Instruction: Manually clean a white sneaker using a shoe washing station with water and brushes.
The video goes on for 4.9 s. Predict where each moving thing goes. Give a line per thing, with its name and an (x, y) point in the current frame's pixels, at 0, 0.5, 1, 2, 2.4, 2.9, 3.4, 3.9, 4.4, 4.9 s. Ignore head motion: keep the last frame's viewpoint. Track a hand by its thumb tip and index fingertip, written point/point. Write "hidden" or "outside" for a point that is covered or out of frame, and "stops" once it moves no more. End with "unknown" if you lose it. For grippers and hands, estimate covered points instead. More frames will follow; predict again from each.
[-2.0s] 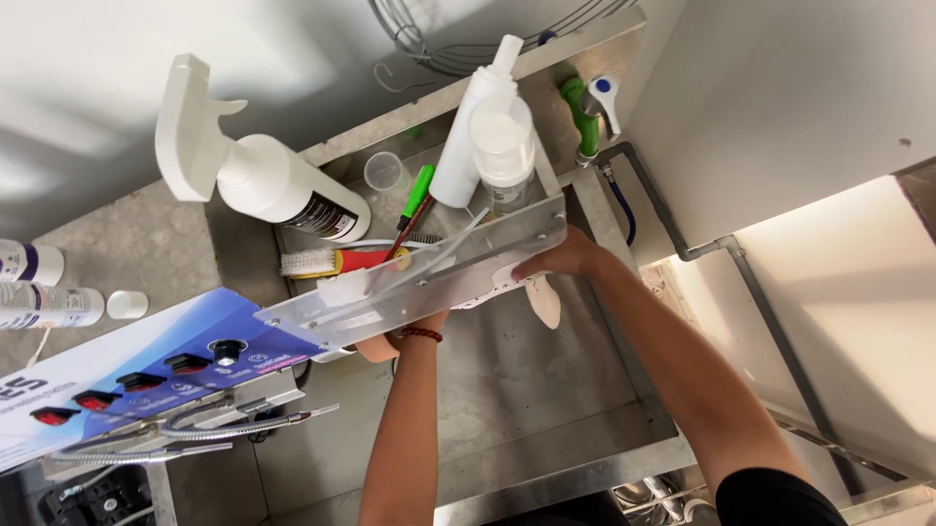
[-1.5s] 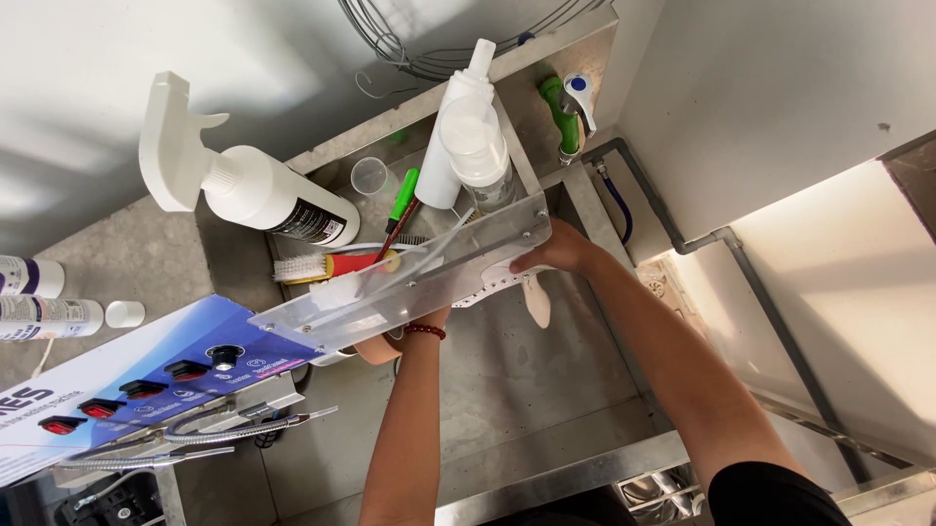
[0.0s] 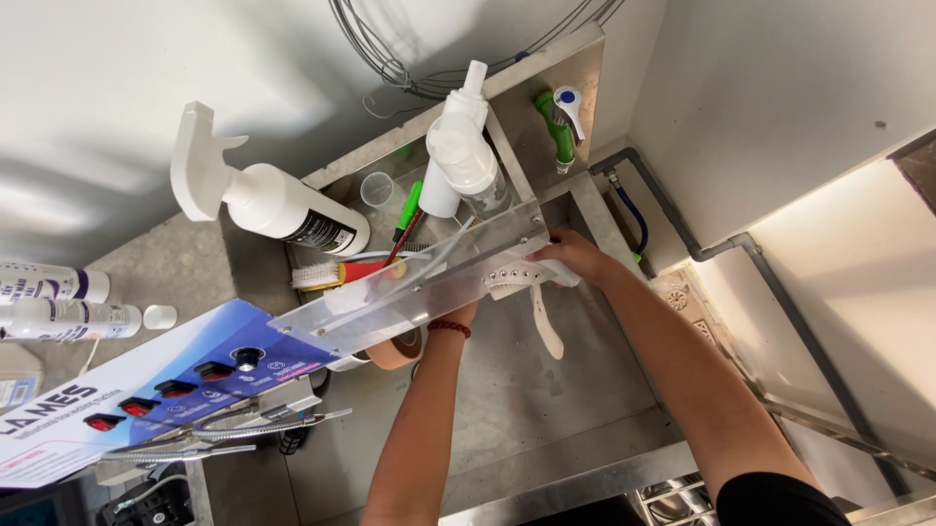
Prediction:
white high-top sneaker: (519, 272) (542, 271) (617, 319) outside (284, 465) (277, 453) (262, 460) (253, 466) (238, 467) (241, 471)
left hand: (475, 279)/(470, 279) (499, 316)/(468, 292) (535, 468)/(502, 415) outside (283, 462)/(290, 467) (279, 431)/(281, 416) (255, 442)/(263, 423) (245, 452)/(249, 425) (226, 473)/(241, 452) (247, 487)/(259, 478)
right hand: (531, 258)/(532, 244) (547, 277)/(565, 224) (625, 384)/(606, 361) outside (301, 459)/(304, 459) (254, 434)/(261, 432) (255, 436)/(258, 441) (244, 444)/(252, 442) (239, 462)/(246, 459) (243, 514)/(259, 480)

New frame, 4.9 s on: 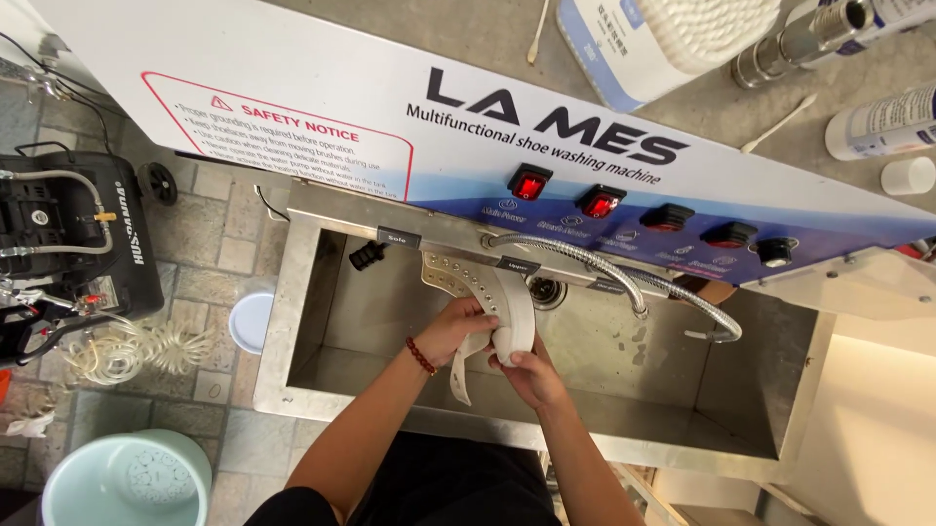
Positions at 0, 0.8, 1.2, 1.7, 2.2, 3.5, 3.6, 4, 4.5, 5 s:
white high-top sneaker: (490, 300) (500, 315) (501, 298) (503, 311) (514, 317) (511, 313) (511, 319) (502, 307) (501, 322) (509, 320)
left hand: (496, 321)/(505, 318) (502, 291)/(504, 269) (497, 296)/(499, 271) (512, 353)/(521, 327) (472, 274)/(480, 273) (492, 304)/(497, 259) (488, 304)/(492, 264) (422, 233)/(455, 210) (412, 269)/(484, 255) (430, 250)/(489, 234)
right hand: (516, 355)/(504, 320) (522, 292)/(494, 282) (518, 300)/(490, 286) (536, 363)/(512, 335) (532, 335)/(513, 327) (518, 309)/(510, 299) (517, 331)/(509, 309) (505, 316)/(506, 294) (490, 391)/(507, 342) (496, 369)/(493, 338)

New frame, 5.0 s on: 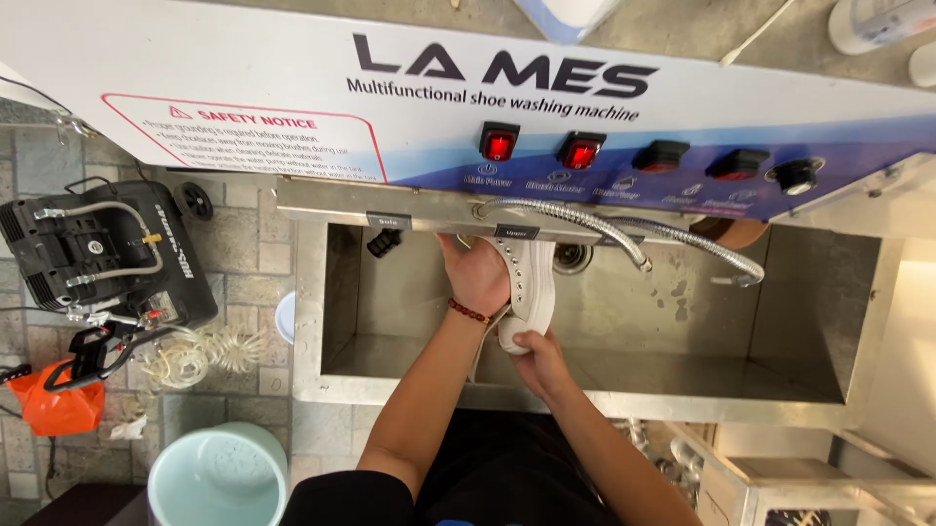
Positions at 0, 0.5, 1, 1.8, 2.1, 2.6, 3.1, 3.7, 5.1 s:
white high-top sneaker: (526, 285) (522, 275) (524, 295) (512, 293) (519, 299) (509, 272) (516, 272) (515, 278) (517, 258)
left hand: (435, 225)/(492, 200) (439, 206)/(470, 188) (476, 254)/(489, 225) (478, 252)/(489, 227) (474, 301)/(493, 267) (478, 250)/(492, 236) (479, 243)/(487, 217) (494, 296)/(504, 264) (478, 239)/(489, 215)
right hand: (519, 337)/(515, 306) (517, 315)/(522, 277) (517, 370)/(530, 320) (513, 348)/(513, 315) (518, 354)/(525, 299) (503, 300)/(539, 252) (511, 301)/(560, 269) (574, 283)/(538, 265) (563, 241)/(529, 237)

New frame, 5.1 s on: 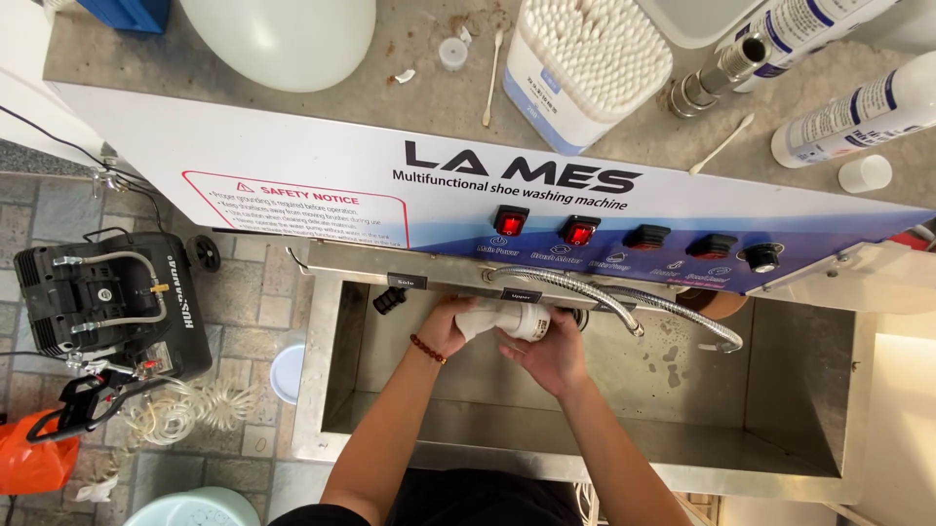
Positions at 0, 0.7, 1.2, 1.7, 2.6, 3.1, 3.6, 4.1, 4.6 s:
white high-top sneaker: (507, 319) (506, 326) (508, 334) (515, 371) (516, 339) (516, 327) (518, 345) (519, 355) (526, 336)
left hand: (472, 300)/(483, 277) (478, 304)/(493, 293) (454, 313)/(491, 301) (466, 373)/(505, 331) (491, 306)/(509, 280) (484, 309)/(500, 271) (486, 331)/(498, 282) (488, 341)/(512, 287) (489, 309)/(503, 274)
right hand: (550, 305)/(519, 300) (543, 328)/(523, 315) (550, 349)/(526, 335) (552, 412)/(546, 358) (558, 343)/(528, 326) (561, 336)/(535, 321) (563, 354)/(533, 337) (565, 371)/(531, 347) (571, 325)/(542, 316)

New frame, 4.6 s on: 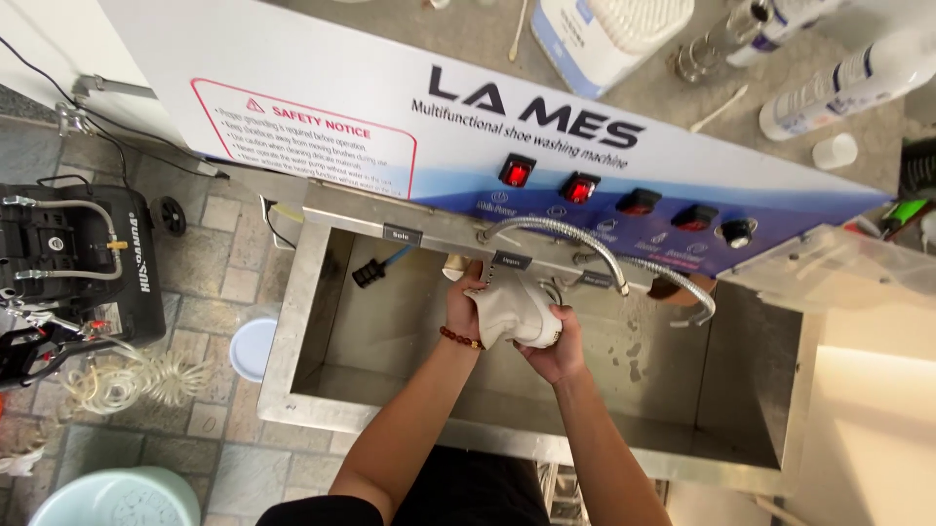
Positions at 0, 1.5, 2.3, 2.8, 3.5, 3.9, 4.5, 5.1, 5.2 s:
white high-top sneaker: (513, 310) (506, 349) (514, 339) (519, 373) (638, 425) (743, 446) (848, 455) (811, 459) (802, 450)
left hand: (481, 280)/(496, 249) (481, 330)/(494, 313) (445, 237)/(478, 224) (496, 293)/(499, 272) (575, 354)/(586, 347) (682, 378)/(674, 369) (869, 388)/(876, 375) (876, 360)/(873, 347) (878, 352)/(873, 337)
right hand: (557, 303)/(529, 294) (544, 375)/(533, 346) (552, 363)/(524, 350) (566, 403)/(531, 391) (690, 423)/(646, 418) (810, 470)/(767, 474) (831, 498)/(817, 435) (804, 478)/(762, 445) (805, 470)/(751, 440)

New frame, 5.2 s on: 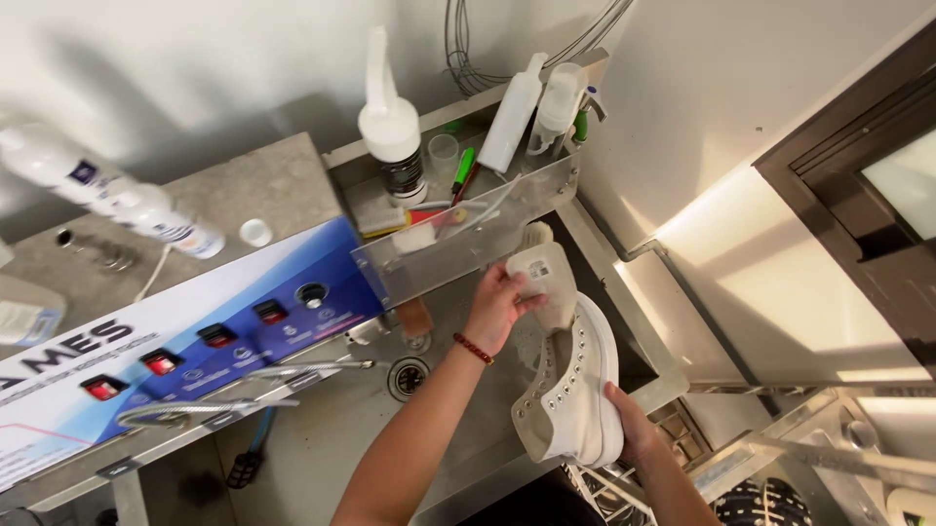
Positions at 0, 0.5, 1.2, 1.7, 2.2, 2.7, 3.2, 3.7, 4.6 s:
white high-top sneaker: (573, 377) (597, 258) (569, 245) (581, 223) (535, 251) (530, 250) (533, 244) (547, 236) (542, 242)
left hand: (521, 275)/(522, 262) (561, 197)/(563, 192) (511, 224)/(497, 226) (569, 227)/(558, 228) (498, 250)/(491, 246) (498, 263)/(490, 253) (541, 296)/(514, 273) (519, 253)/(532, 226) (540, 258)/(526, 230)
right hand: (607, 384)/(580, 382) (614, 262)/(604, 261) (586, 232)/(576, 243) (590, 226)/(572, 236) (539, 253)/(533, 259) (521, 266)/(525, 259) (535, 240)/(532, 241) (547, 210)/(535, 227) (558, 258)/(543, 213)

